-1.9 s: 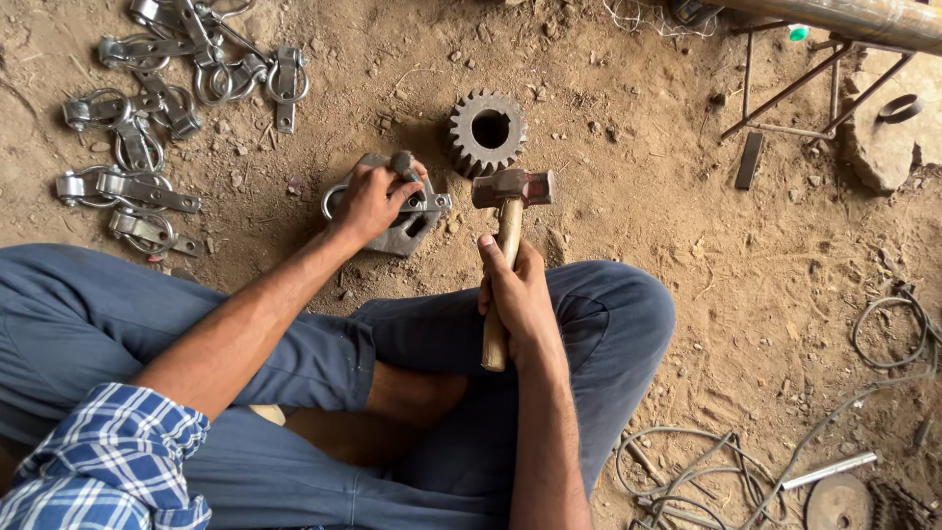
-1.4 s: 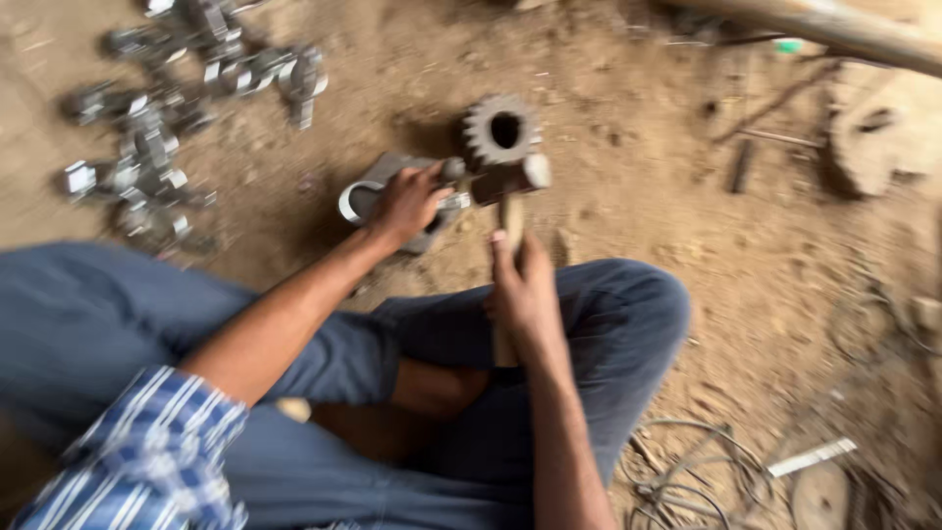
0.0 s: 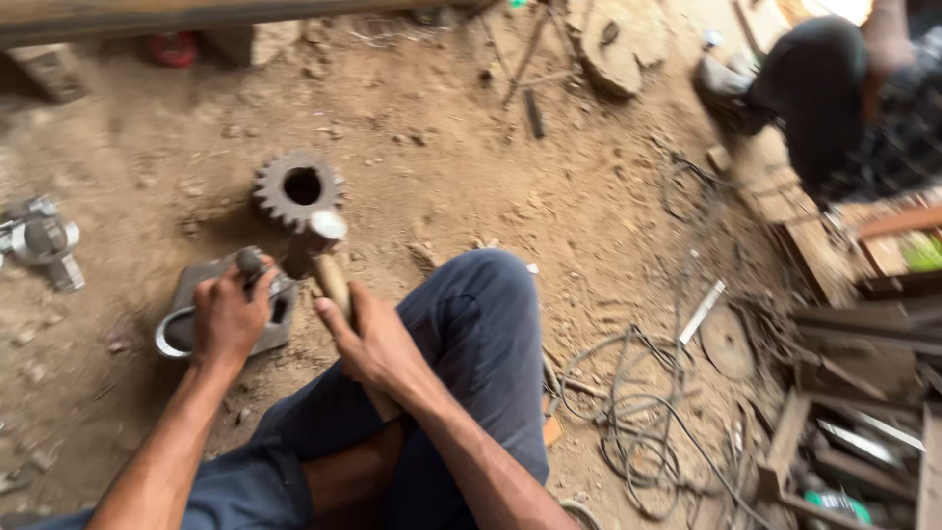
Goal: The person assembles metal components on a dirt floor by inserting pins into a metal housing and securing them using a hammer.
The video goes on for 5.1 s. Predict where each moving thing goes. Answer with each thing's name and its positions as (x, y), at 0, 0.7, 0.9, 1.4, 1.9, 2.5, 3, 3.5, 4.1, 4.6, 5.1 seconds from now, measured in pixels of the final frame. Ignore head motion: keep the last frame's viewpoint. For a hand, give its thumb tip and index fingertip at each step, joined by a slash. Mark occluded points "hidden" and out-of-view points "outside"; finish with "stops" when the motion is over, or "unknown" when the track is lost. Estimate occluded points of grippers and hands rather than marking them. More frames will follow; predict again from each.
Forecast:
wooden-handled hammer: (333, 283) (341, 265) (326, 258) (295, 234) (285, 272) (279, 256) (285, 282) (292, 257) (343, 220) (395, 287) (416, 270)
steel punch: (250, 271) (280, 251) (284, 249) (281, 245) (272, 249) (273, 249) (289, 247) (289, 246) (290, 245) (219, 226) (153, 275)
metal latch with ring: (218, 321) (238, 303) (240, 304) (231, 300) (229, 305) (229, 305) (240, 301) (241, 300) (241, 298) (258, 294) (250, 287)
left hand: (269, 271)/(264, 259) (289, 260)/(269, 249) (288, 262)/(275, 251) (285, 255)/(272, 244) (290, 260)/(273, 244) (284, 264)/(271, 248) (296, 264)/(283, 251) (293, 266)/(283, 252) (294, 259)/(279, 242) (240, 242)/(241, 246) (167, 303)/(152, 290)
right hand: (318, 299)/(333, 299) (329, 291)/(351, 294) (316, 290)/(339, 286) (290, 274)/(308, 262) (283, 298)/(307, 289) (271, 284)/(293, 288) (287, 309)/(312, 301) (299, 305)/(316, 296) (310, 290)/(316, 273) (379, 305)/(390, 319) (389, 297)/(402, 301)

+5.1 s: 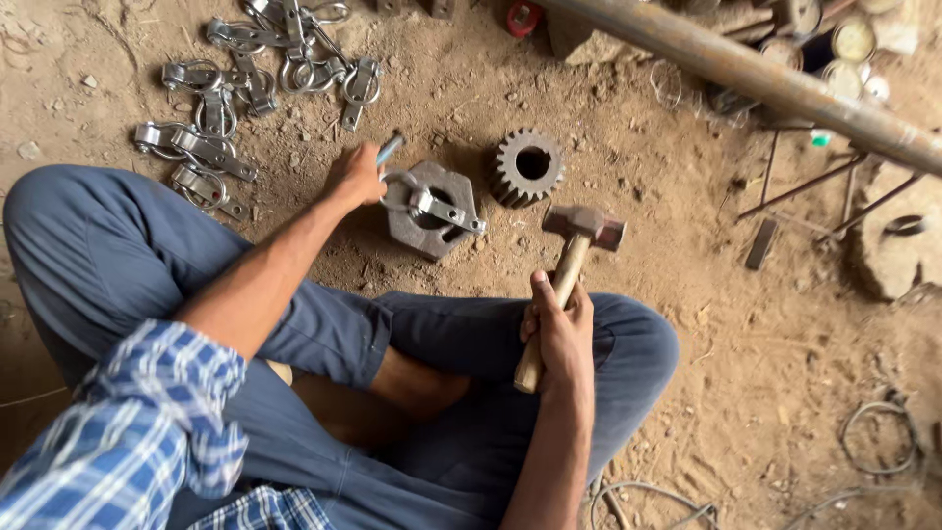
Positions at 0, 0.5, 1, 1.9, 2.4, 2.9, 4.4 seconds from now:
wooden-handled hammer: (570, 265) (575, 268) (576, 265) (562, 254) (551, 249) (546, 253) (549, 257)
steel punch: (386, 152) (525, 201) (475, 211) (505, 224) (488, 209) (470, 194) (369, 144)
metal latch with ring: (431, 205) (457, 182) (461, 164) (496, 206) (480, 188) (463, 169) (431, 211)
left hand: (379, 176)/(377, 161) (517, 191)/(510, 190) (478, 186)/(462, 199) (493, 206)/(494, 204) (471, 196)/(470, 199) (464, 169)/(453, 177) (379, 159)/(379, 152)
right hand: (534, 269)/(539, 282) (542, 271)/(542, 286) (543, 268)/(544, 283) (524, 261)/(526, 273) (522, 255)/(523, 260) (517, 257)/(521, 260) (525, 263)/(524, 282)

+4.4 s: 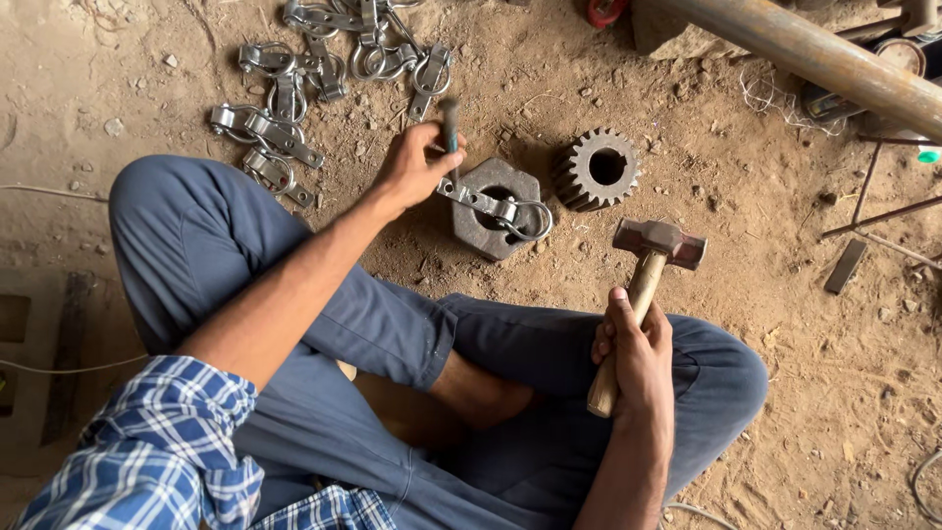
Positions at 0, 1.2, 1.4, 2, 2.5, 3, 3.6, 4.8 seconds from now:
wooden-handled hammer: (645, 284) (627, 273) (577, 256) (515, 215) (565, 255) (563, 250) (545, 204) (591, 278)
steel punch: (450, 138) (479, 165) (482, 165) (475, 173) (460, 145) (454, 145) (473, 160) (394, 157)
metal latch with ring: (496, 209) (496, 209) (496, 209) (496, 209) (496, 209) (496, 209) (496, 209) (476, 211)
left hand: (458, 155)/(460, 148) (475, 178)/(481, 165) (480, 183)/(487, 165) (480, 181)/(477, 173) (467, 162)/(471, 159) (461, 160)/(464, 153) (468, 172)/(473, 157) (421, 158)/(418, 162)
right hand: (616, 289)/(612, 308) (596, 285)/(596, 298) (556, 277)/(565, 286) (501, 235)/(515, 239) (566, 252)/(549, 268) (564, 245)/(547, 263) (542, 223)/(540, 234) (596, 255)/(593, 251)

